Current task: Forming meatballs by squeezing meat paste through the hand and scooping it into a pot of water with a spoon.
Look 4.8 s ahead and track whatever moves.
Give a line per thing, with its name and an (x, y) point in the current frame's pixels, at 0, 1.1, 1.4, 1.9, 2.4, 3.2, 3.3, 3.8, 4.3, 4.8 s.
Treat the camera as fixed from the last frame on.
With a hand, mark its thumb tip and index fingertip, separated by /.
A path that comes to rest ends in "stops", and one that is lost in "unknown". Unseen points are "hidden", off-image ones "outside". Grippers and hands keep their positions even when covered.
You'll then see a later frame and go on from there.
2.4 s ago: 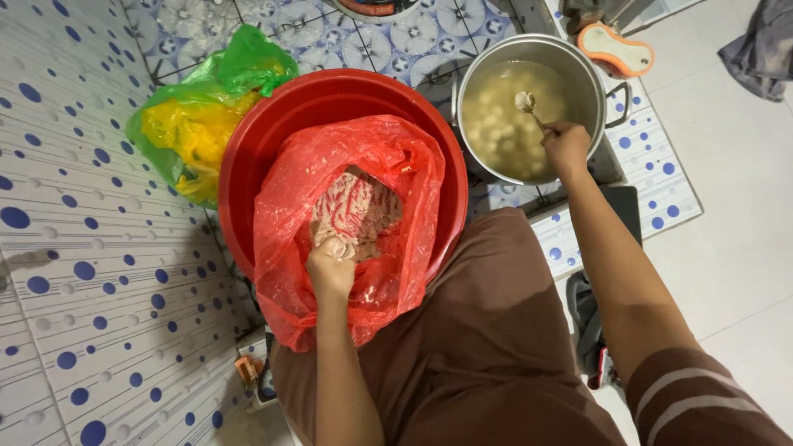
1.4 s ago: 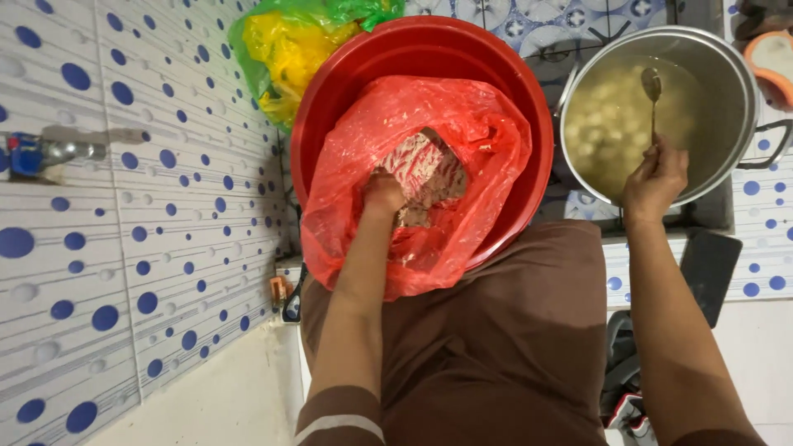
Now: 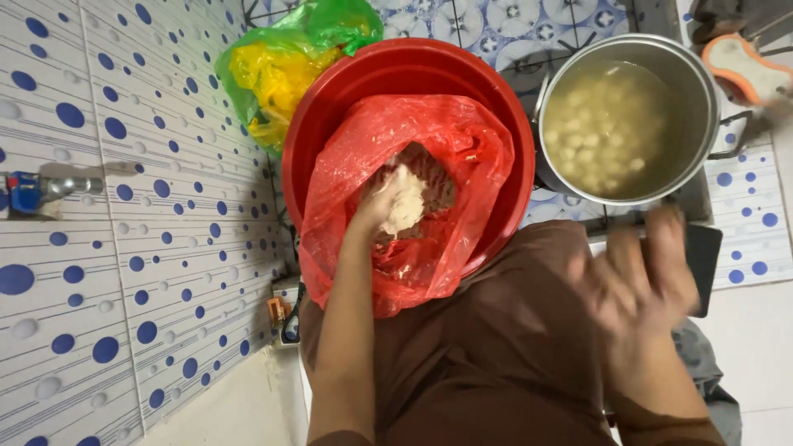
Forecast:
lump of pale meat paste: (403, 201) (386, 206) (380, 205) (383, 202) (387, 206) (381, 199) (383, 194) (389, 191) (394, 190) (393, 185)
left hand: (399, 175)/(404, 173) (408, 193)/(389, 191) (349, 178)/(381, 194) (412, 192)/(394, 178) (390, 187)/(399, 188) (404, 184)/(398, 186) (410, 183)/(401, 174) (408, 176)/(406, 178) (416, 175)/(404, 180) (421, 176)/(413, 167)
right hand: (675, 233)/(673, 244) outside (648, 262)/(650, 245) (533, 170)/(521, 167) (524, 165)/(513, 164) stops

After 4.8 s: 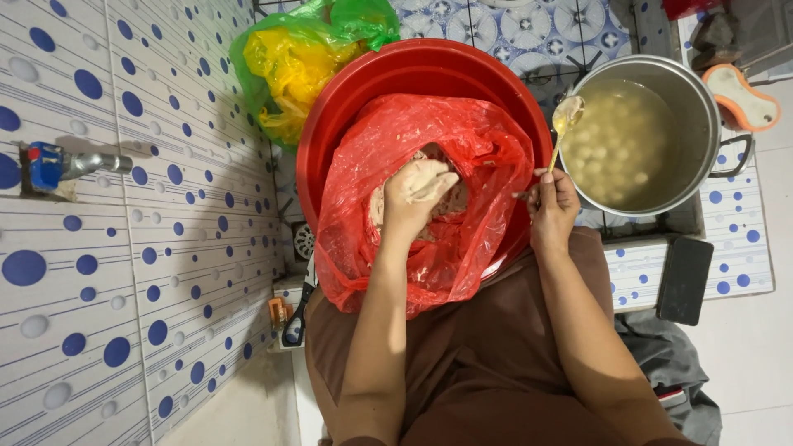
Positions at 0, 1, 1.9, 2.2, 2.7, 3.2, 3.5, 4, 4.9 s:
gold metal spoon: (561, 131) (460, 168) (450, 206) (566, 167) (663, 134) (585, 160) (587, 161) (578, 159) (512, 137)
lump of pale meat paste: (423, 185) (429, 186) (416, 192) (408, 196) (407, 197) (398, 206) (400, 205) (418, 209) (402, 210)
pale round meatball: hidden (428, 182) (424, 193) (553, 145) hidden hidden hidden hidden hidden
left hand: (452, 178)/(443, 168) (459, 188)/(440, 178) (438, 192)/(424, 179) (425, 196)/(416, 195) (428, 197)/(421, 200) (418, 214)/(404, 201) (423, 216)/(394, 185) (428, 217)/(422, 187) (424, 192)/(403, 185)
right hand: (549, 172)/(538, 171) (517, 204)/(503, 194) (490, 230)/(477, 223) (596, 199)/(585, 207) (666, 170)/(662, 160) (594, 208)/(591, 197) (593, 213)/(594, 197) (585, 208)/(584, 192) (521, 186)/(519, 171)

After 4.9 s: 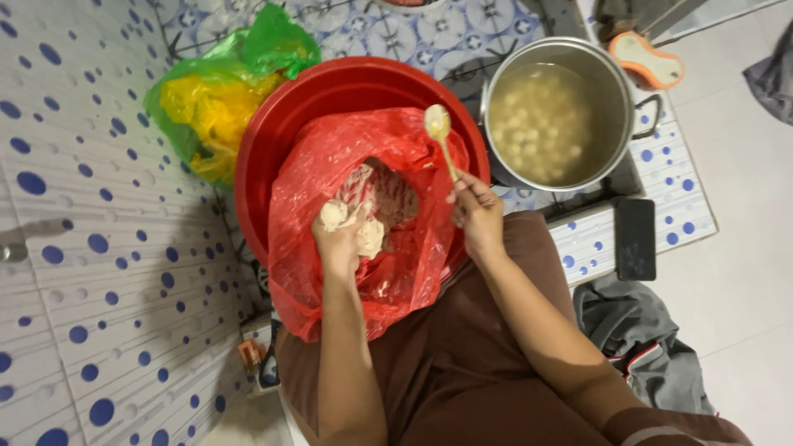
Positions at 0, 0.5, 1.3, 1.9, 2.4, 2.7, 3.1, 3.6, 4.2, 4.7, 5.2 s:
gold metal spoon: (442, 140) (462, 136) (460, 136) (458, 136) (457, 137) (456, 138) (455, 137) (432, 154) (365, 207) (392, 224) (531, 132)
lump of pale meat paste: (354, 228) (348, 227) (358, 221) (352, 219) (354, 218) (357, 215) (357, 215) (357, 212) (359, 220) (366, 216) (370, 216)
pale round meatball: hidden hidden hidden hidden hidden hidden hidden hidden (354, 213) (367, 215) (520, 118)
left hand: (371, 207)/(350, 204) (352, 199)/(345, 192) (378, 204)/(364, 195) (363, 204)/(368, 210) (374, 200)/(362, 214) (375, 201)/(372, 204) (382, 208)/(368, 206) (387, 202)/(376, 192) (384, 210)/(372, 211) (383, 218)/(378, 210) (387, 216)/(381, 216)
right hand: (460, 184)/(457, 170) (479, 179)/(476, 165) (477, 177)/(472, 163) (476, 177)/(470, 163) (476, 178)/(470, 164) (475, 177)/(469, 163) (473, 177)/(469, 164) (468, 197)/(458, 182) (426, 233)/(402, 226) (435, 240)/(421, 237) (552, 160)/(547, 156)

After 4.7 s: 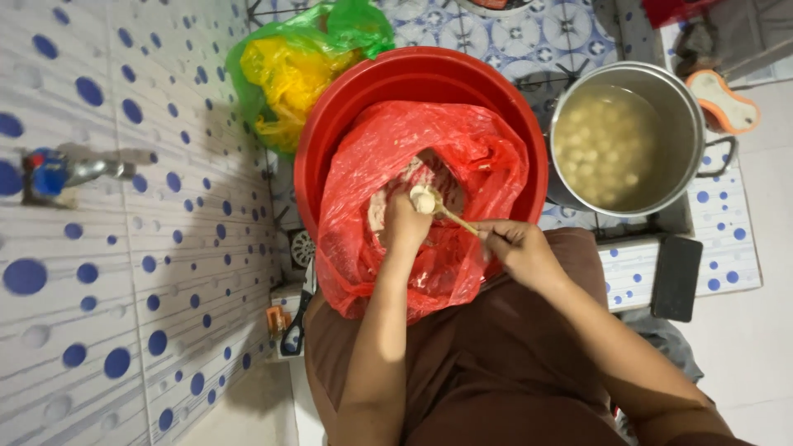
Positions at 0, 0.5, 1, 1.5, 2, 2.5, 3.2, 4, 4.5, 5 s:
gold metal spoon: (446, 213) (589, 150) (600, 133) (524, 165) (524, 155) stops
lump of pale meat paste: (411, 204) (414, 205) (413, 202) (393, 215) (413, 211) (416, 207) (411, 219) stops
pale round meatball: (424, 201) (580, 136) hidden hidden hidden hidden hidden hidden hidden hidden
left hand: (429, 209)/(424, 201) (431, 208)/(425, 207) (431, 202)/(421, 201) (410, 223)/(382, 199) (433, 219)/(429, 204) (418, 180)/(421, 182) (429, 203)/(409, 195) (440, 206)/(427, 213) (444, 206)/(422, 193) (420, 203)/(421, 211)
right hand: (487, 236)/(473, 231) (605, 182)/(600, 177) (611, 175)/(605, 166) (539, 202)/(532, 193) (538, 191)/(531, 181) (538, 191)/(532, 181) stops

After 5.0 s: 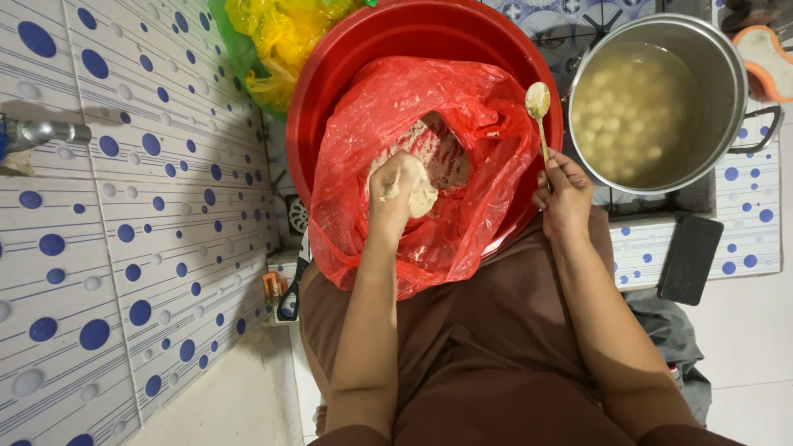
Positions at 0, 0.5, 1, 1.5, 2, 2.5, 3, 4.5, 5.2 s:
gold metal spoon: (540, 118) (539, 120) (539, 120) (542, 121) (451, 159) (439, 168) (477, 165) (635, 106) (572, 141)
lump of pale meat paste: (410, 187) (414, 192) (415, 180) (409, 182) (418, 169) (415, 172) (414, 174) (389, 177) (402, 194)
pale round meatball: hidden hidden hidden (404, 170) (413, 166) (412, 163) (457, 148) hidden hidden
left hand: (415, 170)/(416, 178) (438, 178)/(415, 172) (452, 172)/(430, 158) (451, 171)/(425, 169) (448, 168)/(433, 157) (443, 167)/(430, 161) (430, 171)/(425, 171) (407, 177)/(390, 157) (413, 197)/(398, 173)
right hand: (553, 161)/(548, 149) (552, 161)/(546, 150) (552, 163)/(547, 150) (557, 171)/(551, 155) (502, 197)/(484, 183) (485, 202)/(465, 187) (522, 198)/(511, 188) (643, 152)/(640, 132) (588, 188)/(578, 176)

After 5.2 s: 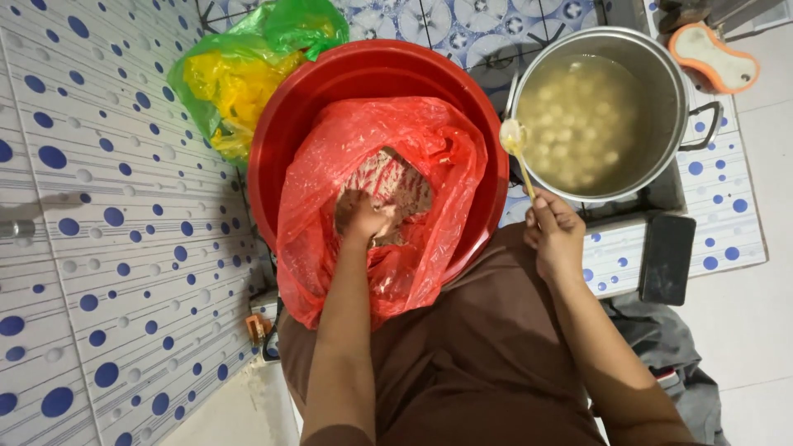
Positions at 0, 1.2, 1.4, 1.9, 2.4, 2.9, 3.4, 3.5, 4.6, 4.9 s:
gold metal spoon: (519, 154) (481, 70) (479, 71) (479, 70) (479, 69) (472, 70) (472, 71) (472, 71) (401, 132) (400, 192)
lump of pale meat paste: (377, 217) (376, 213) (383, 215) (384, 212) (377, 204) (373, 207) (379, 212) (378, 208) (371, 199) (381, 209)
left hand: (387, 220)/(371, 197) (388, 199)/(379, 197) (380, 195)/(380, 192) (400, 205)/(388, 202) (404, 201)/(389, 187) (384, 192)/(386, 187) (394, 201)/(384, 203) (399, 201)/(383, 198) (399, 198)/(384, 181) (411, 208)/(390, 197)
right hand: (540, 197)/(531, 185) (492, 119)/(486, 106) (491, 119)/(486, 107) (493, 117)/(488, 105) (493, 115)/(488, 103) (484, 112)/(479, 103) (484, 114)/(477, 105) (484, 115)/(477, 106) (440, 174)/(435, 177) (445, 226)/(433, 214)

